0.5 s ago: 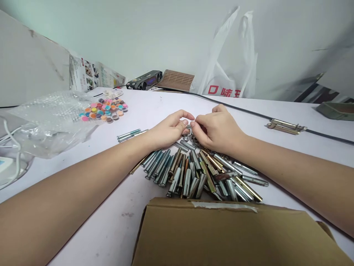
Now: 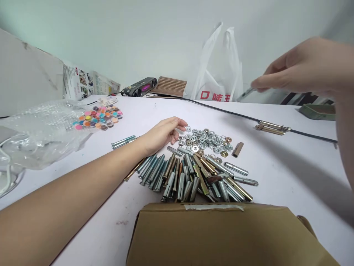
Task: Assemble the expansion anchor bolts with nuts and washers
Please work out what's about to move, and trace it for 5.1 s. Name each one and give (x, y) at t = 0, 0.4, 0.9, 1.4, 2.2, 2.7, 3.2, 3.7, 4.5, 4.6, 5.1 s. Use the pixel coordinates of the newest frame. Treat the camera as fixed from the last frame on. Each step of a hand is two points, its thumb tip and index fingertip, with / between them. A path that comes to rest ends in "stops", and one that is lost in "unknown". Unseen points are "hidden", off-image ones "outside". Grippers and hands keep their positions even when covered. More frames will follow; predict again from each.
silver anchor bolt with nut: (243, 124) (279, 121) (264, 124) hidden hidden hidden hidden hidden (259, 128) stops
silver anchor sleeve: hidden hidden hidden hidden hidden hidden (227, 167) (222, 153) (206, 142) (205, 140) (197, 135)
left hand: (180, 119)/(187, 126) (180, 120)/(187, 129) (181, 120)/(187, 130) (188, 133)/(188, 135) (183, 150)/(189, 149) (183, 151)/(188, 150) (183, 149)/(187, 150) (183, 150)/(187, 149) (187, 125)/(182, 141) (186, 122)/(184, 138) (183, 114)/(183, 128)

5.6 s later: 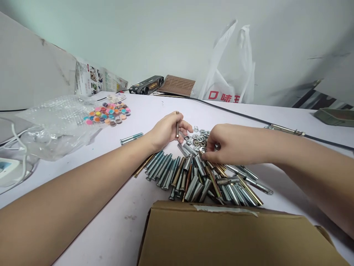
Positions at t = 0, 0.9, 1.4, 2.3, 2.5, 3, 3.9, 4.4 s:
threaded steel bolt: (178, 127) (195, 125) (182, 122) (181, 124) (182, 124) (184, 128) (181, 126) (181, 126)
brass anchor sleeve: hidden (206, 111) (182, 120) (181, 123) (183, 123) (184, 127) (181, 126) (181, 125)
silver anchor sleeve: (217, 146) (226, 111) (223, 117) (220, 142) (220, 142) (218, 124) (229, 147) (233, 152)
left hand: (186, 114)/(183, 121) (200, 137)/(200, 130) (193, 134)/(197, 122) (194, 122)/(188, 134) (195, 126)/(191, 135) (194, 135)/(193, 140) (195, 129)/(184, 139) (195, 129)/(184, 139)
right hand: (207, 155)/(219, 160) (210, 116)/(203, 120) (202, 122)/(200, 121) (208, 155)/(216, 157) (209, 152)/(219, 158) (199, 121)/(196, 122) (220, 160)/(225, 160) (223, 164)/(240, 168)

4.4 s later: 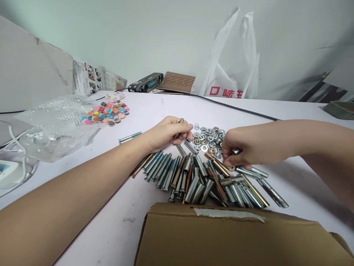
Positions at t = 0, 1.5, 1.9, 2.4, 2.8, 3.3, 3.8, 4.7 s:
threaded steel bolt: (180, 124) (186, 128) (187, 127) (186, 127) (184, 126) (183, 128) (180, 130) (183, 131)
brass anchor sleeve: (180, 123) (186, 128) (186, 128) hidden hidden hidden (179, 131) (181, 133)
silver anchor sleeve: (236, 151) hidden hidden hidden hidden hidden (223, 137) hidden
left hand: (195, 127)/(184, 138) (198, 137)/(198, 143) (198, 136)/(197, 145) (197, 137)/(197, 145) (196, 133)/(195, 143) (195, 121)/(183, 139) (191, 118)/(182, 134) (195, 121)/(196, 131)
right hand: (226, 163)/(244, 168) (186, 118)/(198, 136) (189, 117)/(198, 135) (187, 118)/(192, 126) (189, 119)/(198, 133) (190, 118)/(204, 129) (210, 148)/(214, 148) (217, 157)/(220, 156)

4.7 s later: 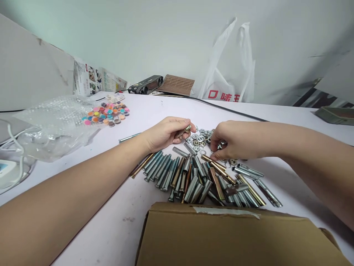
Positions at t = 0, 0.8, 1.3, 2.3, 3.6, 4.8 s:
threaded steel bolt: (183, 132) (190, 132) (190, 127) hidden (188, 127) (197, 127)
hex nut: hidden (194, 132) (195, 125) (197, 127) (194, 126) hidden
left hand: (195, 121)/(195, 132) (197, 122)/(194, 137) (194, 120)/(189, 137) (199, 122)/(188, 140) (193, 119)/(198, 125) (197, 120)/(201, 126)
right hand: (215, 157)/(218, 156) (198, 139)/(197, 136) (198, 131)/(193, 126) (198, 134)/(198, 128) (196, 136)/(198, 125) (196, 130)/(198, 131)

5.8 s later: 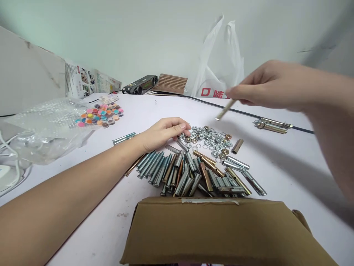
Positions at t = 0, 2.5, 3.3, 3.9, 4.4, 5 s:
silver anchor sleeve: hidden hidden hidden (204, 154) (213, 139) (219, 126)
threaded steel bolt: hidden hidden hidden hidden (180, 164) (174, 152)
left hand: (188, 124)/(192, 129) (181, 133)/(182, 134) (165, 104)/(176, 125) (172, 149)/(171, 151) (175, 173)/(166, 163) (164, 156)/(161, 160)

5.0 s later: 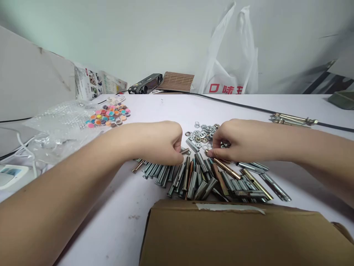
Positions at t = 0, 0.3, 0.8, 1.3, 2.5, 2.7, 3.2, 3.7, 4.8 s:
silver anchor sleeve: (235, 123) (239, 114) (248, 98) (242, 110) (231, 117) hidden hidden hidden hidden
threaded steel bolt: (185, 151) (202, 114) (203, 121) (203, 112) (187, 112) (188, 112) (193, 117) (195, 118) (199, 127)
copper-colored anchor sleeve: hidden (221, 144) (217, 101) (207, 105) (187, 110) (188, 112) (193, 117) (195, 118) (199, 127)
shiny flat washer: hidden hidden hidden hidden hidden hidden hidden (242, 134) (204, 117)
left hand: (175, 156)/(171, 160) (199, 126)/(200, 127) (197, 131)/(200, 128) (203, 125)/(198, 111) (199, 123)/(198, 113) (199, 125)/(198, 117) (202, 131)/(200, 123) (204, 132)/(202, 125) (207, 138)/(206, 134)
right hand: (211, 152)/(225, 155) (213, 132)/(221, 141) (229, 97)/(216, 106) (215, 109)/(207, 93) (214, 121)/(214, 123) (218, 123)/(219, 121) (219, 124)/(222, 127) (236, 128)/(238, 130) (205, 114)/(216, 126)

